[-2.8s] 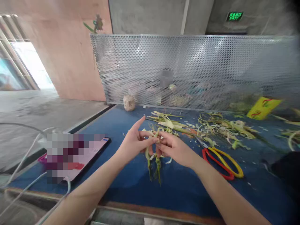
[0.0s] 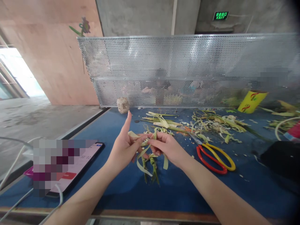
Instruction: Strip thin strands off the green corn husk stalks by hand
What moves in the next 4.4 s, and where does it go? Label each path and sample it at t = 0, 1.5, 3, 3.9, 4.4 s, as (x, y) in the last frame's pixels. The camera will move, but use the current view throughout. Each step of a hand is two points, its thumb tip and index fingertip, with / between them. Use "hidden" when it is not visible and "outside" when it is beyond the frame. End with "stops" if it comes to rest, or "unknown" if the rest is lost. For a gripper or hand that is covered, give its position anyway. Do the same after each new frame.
left hand: (150, 138)/(127, 114) (152, 141)/(136, 119) (147, 139)/(129, 118) (151, 139)/(139, 124) (155, 148)/(138, 123)
right hand: (148, 140)/(151, 145) (153, 136)/(149, 138) (152, 147)/(157, 151) (150, 138)/(149, 140) (158, 131)/(162, 144)

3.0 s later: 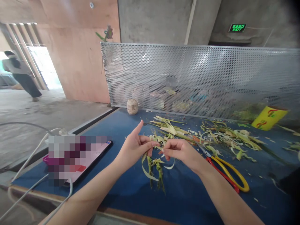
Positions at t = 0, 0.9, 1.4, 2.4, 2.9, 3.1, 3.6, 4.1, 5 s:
left hand: (158, 143)/(141, 120) (161, 144)/(149, 127) (165, 153)/(149, 125) (160, 141)/(153, 130) (158, 142)/(144, 123) (158, 142)/(143, 121) (158, 145)/(145, 123) (159, 147)/(145, 122) (161, 152)/(147, 124)
right hand: (162, 151)/(166, 156) (160, 143)/(158, 144) (168, 137)/(171, 150) (171, 141)/(167, 138) (161, 154)/(158, 155) (167, 144)/(168, 144) (161, 144)/(164, 145) (162, 144)/(163, 148) (160, 138)/(160, 142)

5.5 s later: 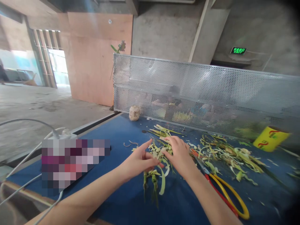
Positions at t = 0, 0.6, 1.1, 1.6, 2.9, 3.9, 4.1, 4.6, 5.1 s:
left hand: (162, 160)/(153, 140) (160, 155)/(151, 135) (154, 156)/(151, 132) (161, 157)/(154, 135) unknown
right hand: (166, 147)/(164, 140) (161, 159)/(158, 155) (163, 158)/(161, 162) (165, 154)/(156, 152) (159, 156)/(163, 163) (160, 164)/(161, 168) (160, 163)/(161, 166) (159, 161)/(160, 161) (158, 162)/(158, 165)

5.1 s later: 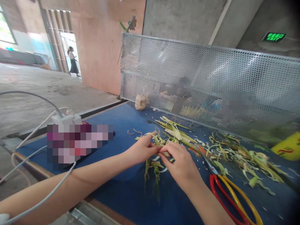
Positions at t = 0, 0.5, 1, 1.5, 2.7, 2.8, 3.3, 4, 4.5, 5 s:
left hand: (162, 148)/(156, 133) (164, 146)/(157, 135) (161, 147)/(158, 136) (161, 149)/(162, 146) (162, 153)/(158, 153) (162, 153)/(158, 153) (161, 151)/(161, 151) (159, 147)/(160, 146) (159, 148)/(158, 147) (161, 147)/(157, 148)
right hand: (162, 153)/(162, 157) (161, 154)/(158, 156) (163, 151)/(160, 150) (161, 155)/(157, 155) (162, 157)/(156, 159) (162, 158)/(156, 159) (164, 155)/(157, 156) (162, 154)/(159, 152) stops

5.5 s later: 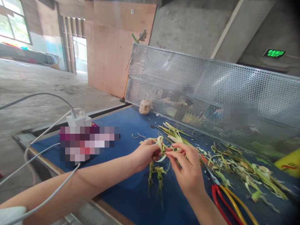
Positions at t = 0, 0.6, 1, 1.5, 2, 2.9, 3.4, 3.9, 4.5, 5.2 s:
braided green corn husk bundle: (157, 162) (159, 159) (159, 161) (160, 159) (160, 158) (161, 152) (161, 154) (163, 159) (164, 162) (165, 161)
left hand: (169, 145)/(166, 148) (166, 138)/(160, 133) (167, 140)/(163, 135) (168, 139)/(164, 132) (168, 139)/(165, 132) (156, 131)/(158, 118) (158, 127)/(159, 121) (171, 151)/(164, 125) (175, 152)/(168, 135) (173, 147)/(165, 134)
right hand: (171, 155)/(167, 154) (176, 152)/(172, 152) (175, 152)/(172, 153) (169, 155)/(169, 151) (169, 154)/(166, 153) (184, 156)/(185, 159) (175, 160)/(171, 153) (171, 152)/(168, 153) (171, 148)/(168, 151) (178, 142)/(172, 148)

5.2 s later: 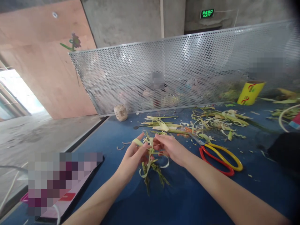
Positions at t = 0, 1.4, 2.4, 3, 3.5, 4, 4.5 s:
left hand: (150, 143)/(144, 133) (144, 140)/(131, 128) (144, 139)/(135, 131) (147, 147)/(131, 125) (145, 144)/(130, 123) (144, 142)/(128, 124) (148, 142)/(133, 127)
right hand: (154, 136)/(153, 143) (147, 153)/(146, 159) (149, 149)/(148, 147) (150, 145)/(150, 148) (150, 144)/(153, 151) (152, 140)/(153, 144) (153, 141)/(152, 141)

